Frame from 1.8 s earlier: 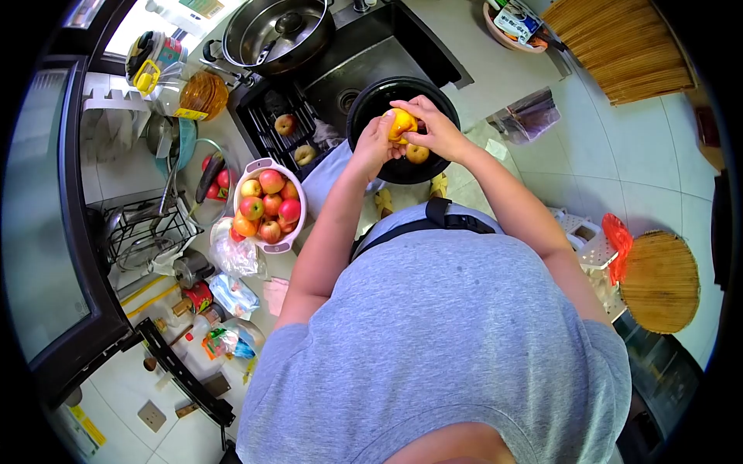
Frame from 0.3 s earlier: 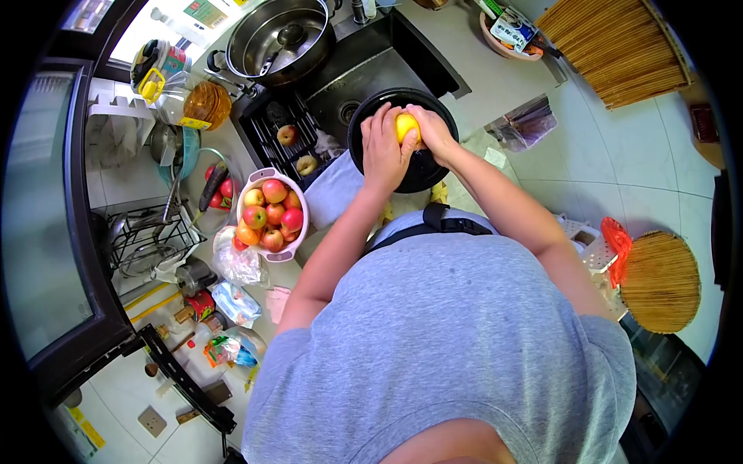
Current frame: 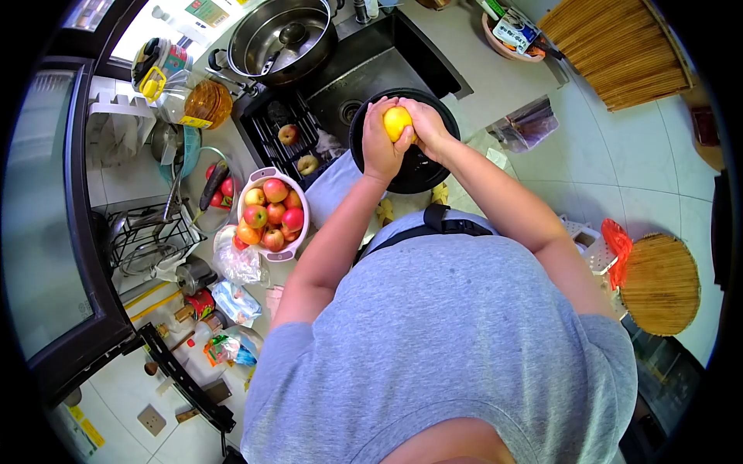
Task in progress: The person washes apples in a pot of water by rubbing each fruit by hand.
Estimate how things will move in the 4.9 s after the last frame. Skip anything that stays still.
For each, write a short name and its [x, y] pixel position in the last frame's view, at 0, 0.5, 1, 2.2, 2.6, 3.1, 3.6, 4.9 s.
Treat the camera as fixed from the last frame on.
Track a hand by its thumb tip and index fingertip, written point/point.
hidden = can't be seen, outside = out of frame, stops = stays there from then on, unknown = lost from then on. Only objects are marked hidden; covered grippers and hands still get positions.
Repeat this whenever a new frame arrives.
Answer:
yellow apple with red blush: [397, 123] [386, 112] [399, 125] [404, 127] [405, 122] [402, 117] [398, 121] [409, 131]
left hand: [415, 129]/[398, 105] [367, 108]/[373, 106] [390, 114]/[390, 105] [398, 133]/[390, 118] [396, 134]/[387, 128] [391, 132]/[385, 129] [381, 129]/[380, 128] [372, 129]/[374, 122]
right hand: [404, 98]/[390, 109] [384, 125]/[393, 97] [414, 102]/[399, 106] [414, 121]/[407, 110] [421, 115]/[411, 104] [409, 120]/[407, 98] [403, 129]/[407, 99] [401, 132]/[400, 113]

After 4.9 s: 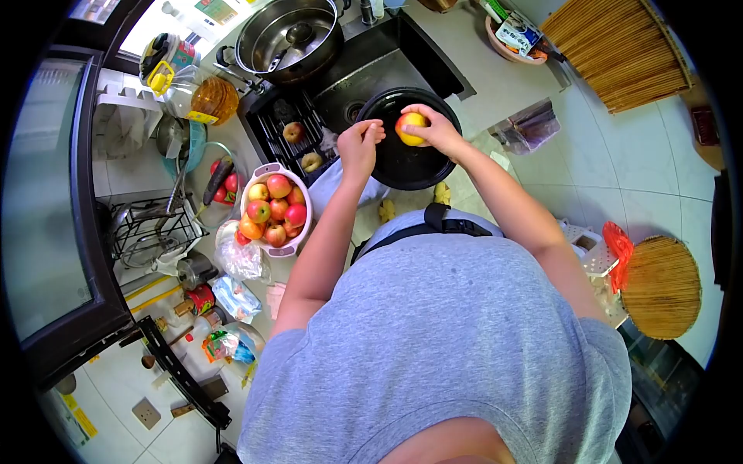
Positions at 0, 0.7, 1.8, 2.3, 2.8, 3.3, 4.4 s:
yellow apple with red blush: [412, 129] [399, 152] [400, 123] [407, 126] [402, 128] [395, 125] [392, 130]
left hand: [376, 127]/[378, 120] [389, 128]/[390, 128] [386, 111]/[384, 103] [416, 131]/[403, 109] [396, 111]/[390, 120] [380, 114]/[387, 110] [394, 120]/[395, 114]
right hand: [404, 129]/[404, 111] [401, 166]/[397, 140] [395, 110]/[392, 108] [407, 103]/[398, 111] [399, 113]/[396, 112] [399, 110]/[393, 114] [398, 125]/[385, 114]

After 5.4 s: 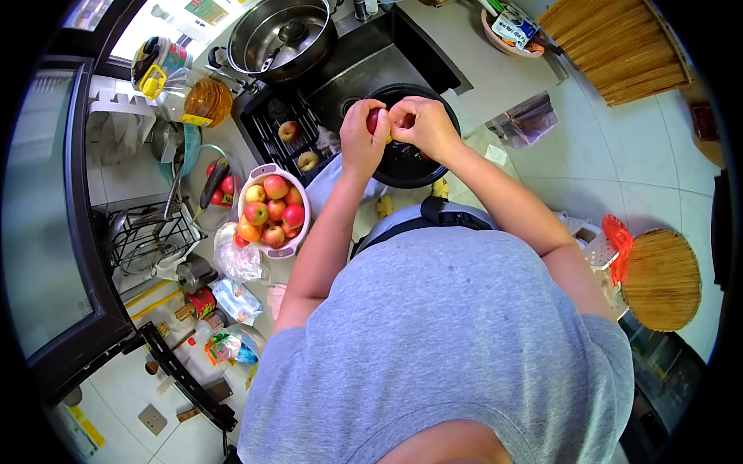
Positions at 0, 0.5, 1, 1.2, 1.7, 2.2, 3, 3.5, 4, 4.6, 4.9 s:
yellow apple with red blush: [380, 122] [387, 126] [395, 131] [396, 132] [401, 125] [397, 117] [403, 123] [397, 123] [400, 123] [408, 132] [399, 127]
left hand: [383, 112]/[381, 108] [380, 105]/[379, 108] [399, 120]/[389, 125] [379, 114]/[398, 121] [395, 109]/[399, 116] [380, 110]/[396, 118] [393, 107]/[406, 125] [377, 116]/[401, 128] [403, 111]/[405, 125] [386, 119]/[417, 143] [369, 114]/[402, 147]
right hand: [393, 129]/[398, 125] [407, 117]/[408, 117] [412, 132]/[410, 129] [393, 128]/[394, 115] [400, 102]/[399, 110] [396, 105]/[388, 103] [403, 95]/[395, 104] [396, 110]/[387, 110] [404, 100]/[388, 113] [406, 103]/[397, 116] [397, 141]/[388, 117]

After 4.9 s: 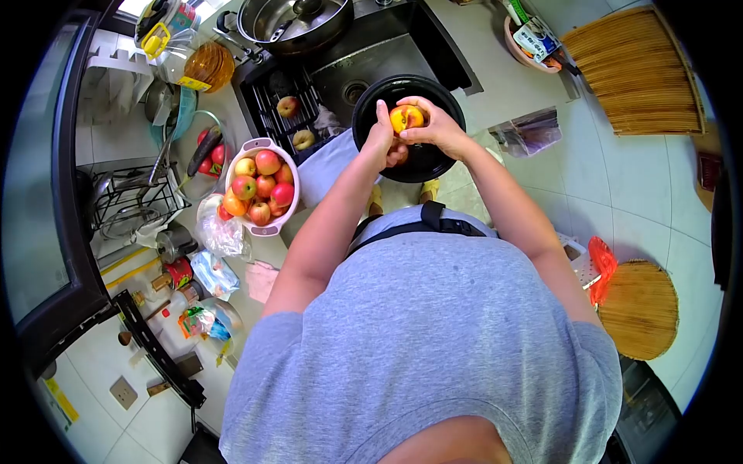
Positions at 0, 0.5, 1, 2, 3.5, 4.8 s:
yellow apple with red blush: [406, 119] [403, 122] [403, 119] [324, 137] [278, 175] [278, 175]
small red apple: [440, 153] [440, 153] [440, 153] [440, 153] [378, 130] [403, 126]
left hand: [377, 101]/[405, 139] [389, 126]/[380, 119] [402, 127]/[385, 105] [341, 149]/[314, 126] [381, 130]/[384, 119] [417, 140]/[406, 105]
right hand: [402, 133]/[396, 107] [408, 138]/[404, 104] [407, 135]/[398, 90] [413, 148]/[402, 123] [394, 141]/[406, 129] [417, 109]/[404, 105]

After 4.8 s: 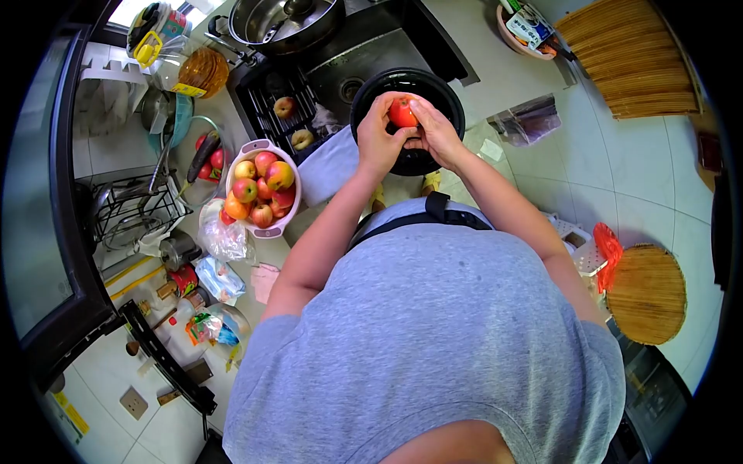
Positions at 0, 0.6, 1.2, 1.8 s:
small red apple: [403, 113] [408, 119] [414, 127] [403, 108]
left hand: [417, 133]/[403, 97] [406, 135]/[403, 94] [384, 124]/[379, 108] [401, 97]/[399, 90]
right hand: [415, 101]/[402, 98] [421, 115]/[400, 105] [413, 140]/[409, 113] [401, 93]/[396, 106]

